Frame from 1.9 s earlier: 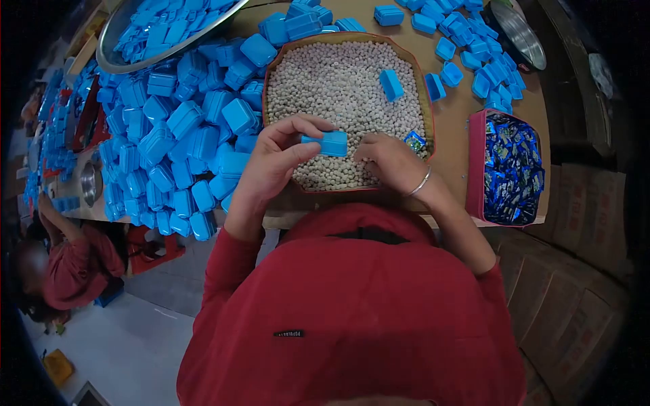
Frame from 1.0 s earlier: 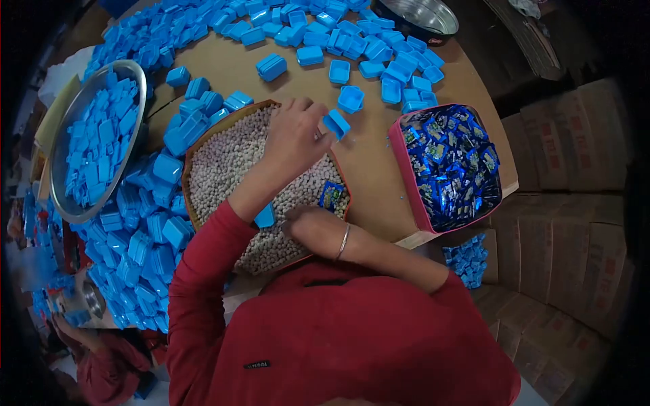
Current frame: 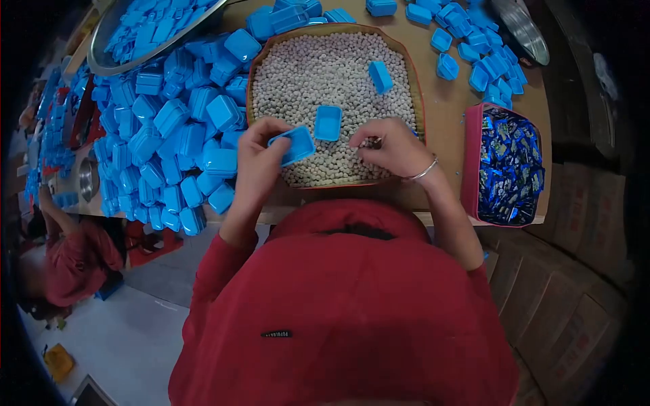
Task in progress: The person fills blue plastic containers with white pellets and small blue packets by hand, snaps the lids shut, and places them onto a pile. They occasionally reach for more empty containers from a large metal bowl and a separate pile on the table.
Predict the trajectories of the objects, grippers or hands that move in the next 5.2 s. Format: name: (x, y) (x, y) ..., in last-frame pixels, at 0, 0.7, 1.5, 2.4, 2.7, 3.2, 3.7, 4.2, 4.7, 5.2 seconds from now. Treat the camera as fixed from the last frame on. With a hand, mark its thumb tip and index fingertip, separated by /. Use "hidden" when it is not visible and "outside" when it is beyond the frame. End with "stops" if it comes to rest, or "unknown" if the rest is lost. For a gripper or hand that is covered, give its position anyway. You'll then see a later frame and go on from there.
blue plastic inner tray: (328, 122) (328, 122) (328, 122) (339, 125) (329, 129) (326, 131) (318, 132) (318, 130) (303, 118) (319, 130)
blue plastic container base: (292, 145) (316, 137) (316, 137) (321, 123) (316, 125) (336, 130) (329, 131) (329, 130) (303, 115) (314, 124)
handful of blue foil packets: hidden hidden hidden hidden hidden (504, 160) (502, 170) (496, 174) (371, 120) (378, 101)
handful of white pellets: (370, 143) (323, 141) (326, 143) hidden hidden hidden hidden hidden hidden hidden
left hand: (283, 140)/(291, 130) (312, 122)/(327, 123) (321, 135)/(328, 124) (331, 142)/(332, 106) (334, 147)/(331, 104) (329, 126)/(334, 116) (321, 128)/(326, 116) (321, 126)/(324, 113) (301, 113)/(300, 101) (315, 123)/(318, 107)
right hand: (362, 152)/(355, 143) (366, 158)/(359, 153) (374, 138)/(368, 132) (346, 140)/(331, 103) (341, 144)/(331, 111) (479, 171)/(494, 148) (495, 174)/(497, 159) (492, 153)/(494, 166) (341, 92)/(356, 97) (366, 87)/(378, 85)

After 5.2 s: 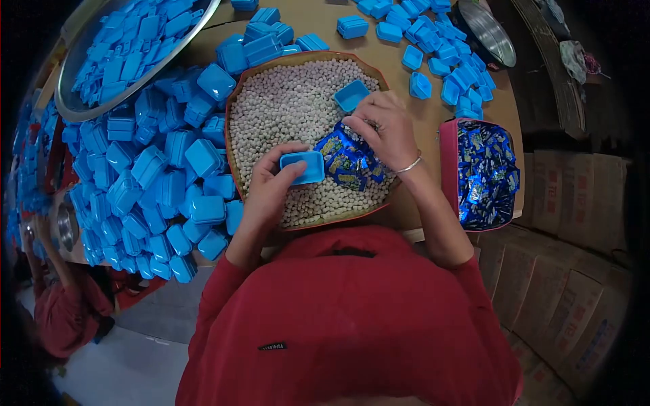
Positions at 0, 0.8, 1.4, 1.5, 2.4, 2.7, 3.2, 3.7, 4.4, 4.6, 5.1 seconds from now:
blue plastic inner tray: (303, 167) (296, 171) (310, 167) (299, 167) (282, 165) (290, 167) hidden hidden hidden hidden hidden
blue plastic container base: (303, 170) (296, 173) (310, 169) (300, 169) (281, 167) (289, 168) (303, 170) (304, 170) (304, 151) (307, 164) (315, 173)
blue lid with latch tabs: hidden hidden hidden hidden (187, 13) (294, 145) (305, 171) (305, 171) (308, 166) (306, 181) (310, 189)
small blue foil packet: hidden (347, 171) (317, 171) (299, 172) (279, 164) (289, 167) hidden hidden hidden hidden hidden
left hand: (300, 164)/(302, 146) (289, 168)/(293, 151) (311, 176)/(313, 146) (297, 172)/(305, 144) (292, 169)/(286, 148) (300, 182)/(291, 141) (317, 192)/(304, 146) (314, 193)/(305, 146) (302, 189)/(292, 143) (327, 194)/(314, 138) (332, 194)/(323, 145)
right hand: (348, 123)/(359, 119) (362, 171)/(360, 166) (333, 166)/(330, 157) (323, 175)/(313, 161) (201, 10)/(190, 2) (318, 163)/(299, 135) (328, 190)/(318, 169) (328, 190)/(316, 167) (317, 187)/(315, 124) (315, 188)/(311, 130) (325, 199)/(337, 166)

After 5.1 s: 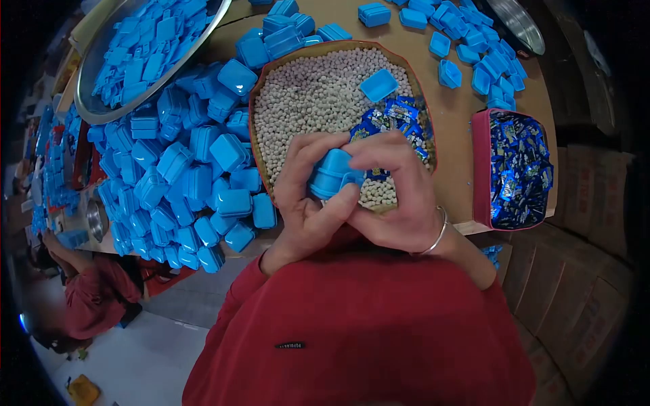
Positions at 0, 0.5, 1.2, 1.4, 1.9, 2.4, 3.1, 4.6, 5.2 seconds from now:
blue plastic container base: (334, 170) (354, 151) (341, 170) (347, 165) (360, 166) (401, 48) hidden hidden hidden
blue lid with latch tabs: (329, 186) (351, 169) (340, 175) (346, 170) (357, 171) (401, 50) hidden hidden hidden
closed blue plastic container: (374, 14) (374, 14) (374, 14) (374, 14) (374, 14) (374, 14) (293, 5) hidden hidden
blue plastic container base: hidden hidden hidden hidden hidden hidden hidden outside (278, 146)
left hand: (353, 191)/(342, 140) (341, 190)/(314, 114) (341, 186)/(347, 131) (352, 173)/(335, 121) (370, 165)/(380, 128) (416, 52)/(420, 29) (336, 20)/(322, 13) outside (283, 155)/(269, 125)
right hand: (346, 196)/(355, 163) (359, 186)/(381, 141) (363, 186)/(367, 178) (371, 168)/(378, 160) (381, 167)/(383, 156) (442, 105)/(453, 91) outside outside (326, 198)/(306, 180)

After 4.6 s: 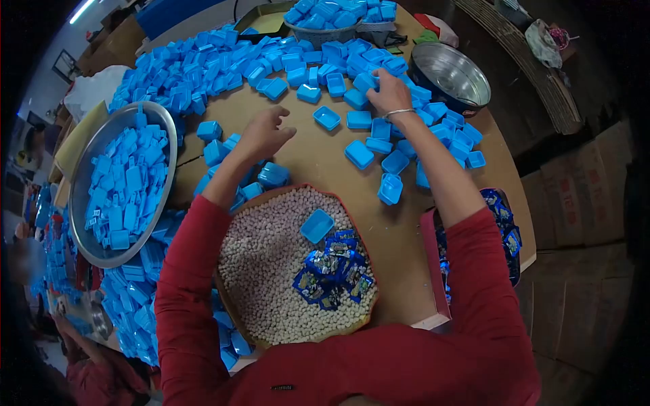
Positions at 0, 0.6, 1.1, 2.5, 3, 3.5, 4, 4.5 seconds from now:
blue plastic inner tray: (317, 226) (317, 226) (317, 226) (317, 226) (289, 235) (276, 318) (268, 316) (278, 304)
blue plastic container base: (368, 83) (234, 306) (262, 323) (262, 328) (265, 320) (269, 319) (263, 323) (275, 309)
handful of white pellets: hidden hidden (294, 322) (263, 328) (265, 320) hidden hidden hidden
left hand: (294, 130)/(285, 112) (238, 314)/(224, 288) (264, 330)/(259, 312) (269, 343)/(260, 315) (268, 328)/(263, 307) (280, 331)/(268, 302) (266, 315)/(258, 307) (272, 309)/(272, 293)
right hand: (371, 90)/(375, 74) (286, 332)/(266, 321) (303, 327)/(298, 324) (312, 328)/(307, 328) (303, 251)/(302, 245) (289, 330)/(265, 316) (286, 330)/(259, 318) (331, 294)/(333, 278)

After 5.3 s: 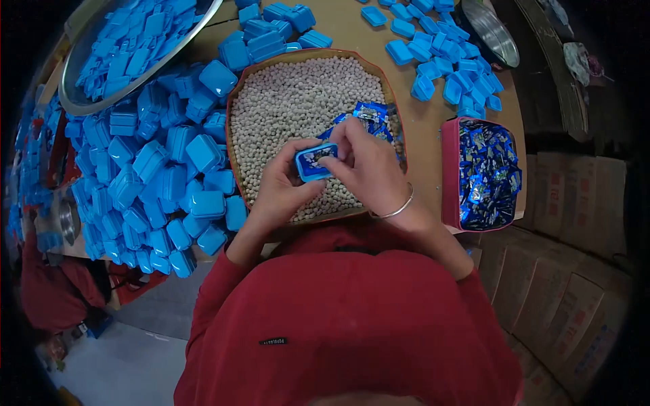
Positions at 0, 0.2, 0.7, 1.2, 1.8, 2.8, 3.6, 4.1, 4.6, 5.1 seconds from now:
blue plastic inner tray: (318, 162) (300, 160) (314, 156) (307, 158) (341, 130) (312, 160) (266, 163) (271, 147) hidden hidden
blue plastic container base: (318, 164) (301, 161) (316, 159) (309, 160) (319, 145) (321, 166) (280, 164) (282, 149) (293, 168) (297, 150)
small blue foil packet: (317, 159) (303, 157) hidden hidden hidden hidden hidden hidden hidden hidden
small blue foil packet: hidden (363, 115) (317, 155) (312, 156) (351, 127) hidden (278, 160) (283, 146) hidden hidden
blue lid with latch tabs: hidden hidden hidden hidden hidden hidden (140, 28) (246, 94) (295, 166) (299, 165)
left hand: (325, 186)/(319, 145) (308, 179)/(304, 144) (318, 184)/(314, 138) (310, 178)/(308, 138) (329, 167)/(322, 123) (318, 165)/(318, 147) (293, 167)/(289, 150) (290, 170)/(279, 129) (303, 189)/(295, 140) (304, 183)/(297, 134)
right hand: (327, 161)/(335, 141) (373, 120)/(369, 108) (334, 154)/(336, 132) (325, 180)/(317, 160) (364, 155)/(353, 134) (329, 166)/(326, 138) (150, 21)/(134, 29) (268, 110)/(243, 79) (325, 181)/(296, 151) (324, 161)/(315, 115)

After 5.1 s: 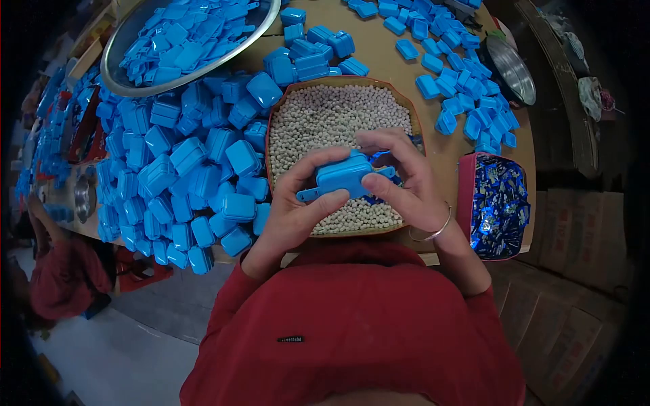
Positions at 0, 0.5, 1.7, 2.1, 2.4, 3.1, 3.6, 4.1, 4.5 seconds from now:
blue plastic container base: (343, 166) (355, 167) (335, 167) (350, 190) (366, 191) (376, 187) (399, 61) (370, 55) (370, 55)
blue lid with latch tabs: (343, 180) (356, 183) (336, 175) (349, 195) (364, 196) (373, 191) (400, 64) (370, 56) (370, 56)
blue plastic container base: hidden hidden hidden hidden hidden hidden (485, 96) (454, 100) (280, 166)
left hand: (345, 196)/(344, 153) (353, 210)/(342, 148) (340, 183)/(340, 147) (364, 208)/(367, 173) (378, 184)/(372, 156) (394, 199)/(410, 172) (410, 45)/(401, 47) (441, 103)/(446, 69) (277, 151)/(285, 146)
right hand: (365, 179)/(362, 139) (358, 196)/(370, 140) (355, 199)/(358, 184) (371, 195)/(379, 189) (386, 174)/(391, 169) (404, 200)/(414, 190) (483, 106)/(485, 97) (457, 101)/(454, 95) (315, 216)/(302, 199)

